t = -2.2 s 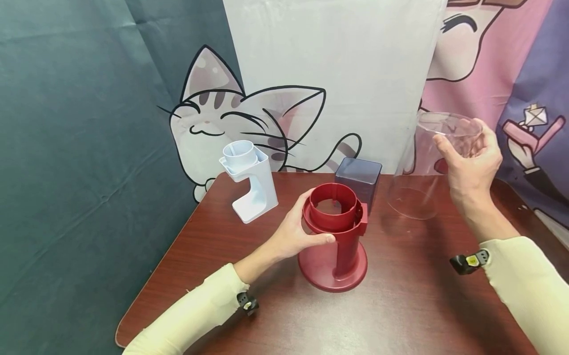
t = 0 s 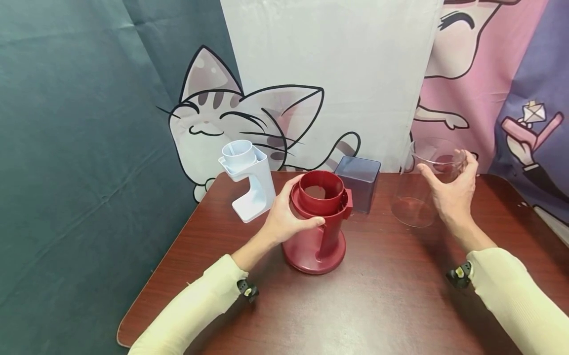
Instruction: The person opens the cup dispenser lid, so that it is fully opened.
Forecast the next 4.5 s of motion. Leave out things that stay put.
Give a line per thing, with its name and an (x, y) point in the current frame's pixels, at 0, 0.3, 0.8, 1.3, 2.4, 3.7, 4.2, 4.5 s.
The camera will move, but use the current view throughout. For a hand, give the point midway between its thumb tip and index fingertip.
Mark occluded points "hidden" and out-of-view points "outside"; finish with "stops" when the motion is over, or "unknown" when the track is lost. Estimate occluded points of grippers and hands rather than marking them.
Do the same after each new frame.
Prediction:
red cup dispenser base: (318, 222) (311, 206) (307, 193) (306, 186) (306, 176) stops
left hand: (315, 197) (307, 182) (302, 168) (298, 163) (290, 159) (274, 188) (262, 193) (251, 195)
right hand: (443, 157) (442, 158) (442, 159) (441, 159) (442, 162) (429, 192) (430, 199) (430, 199)

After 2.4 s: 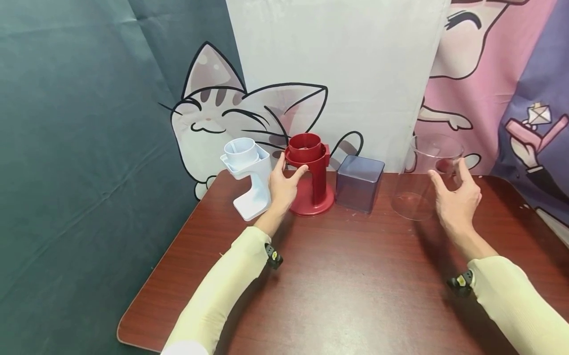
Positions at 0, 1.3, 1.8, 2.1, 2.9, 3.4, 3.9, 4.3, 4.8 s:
left hand: (293, 158) (277, 187) (265, 191) (253, 194) (243, 203) (242, 204) (243, 204) (244, 202) (247, 200)
right hand: (447, 163) (433, 193) (433, 200) (433, 200) (426, 192) (423, 192) (424, 191) (430, 191) (397, 188)

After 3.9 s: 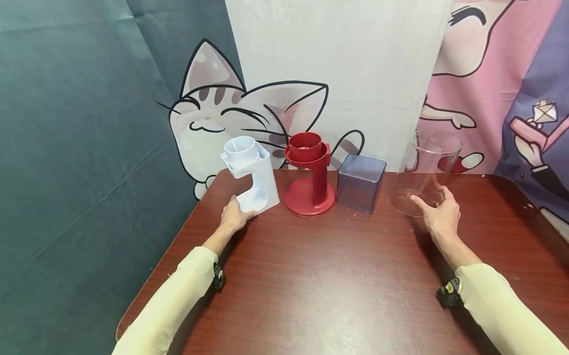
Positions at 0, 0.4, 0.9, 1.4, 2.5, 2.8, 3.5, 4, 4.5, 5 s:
left hand: (243, 204) (244, 202) (246, 200) (281, 200) (294, 156) (295, 155) (282, 182) (265, 191) (247, 200) (246, 207)
right hand: (427, 191) (433, 191) (400, 188) (380, 178) (372, 169) (376, 169) (389, 183) (436, 176) (434, 180) (427, 181)

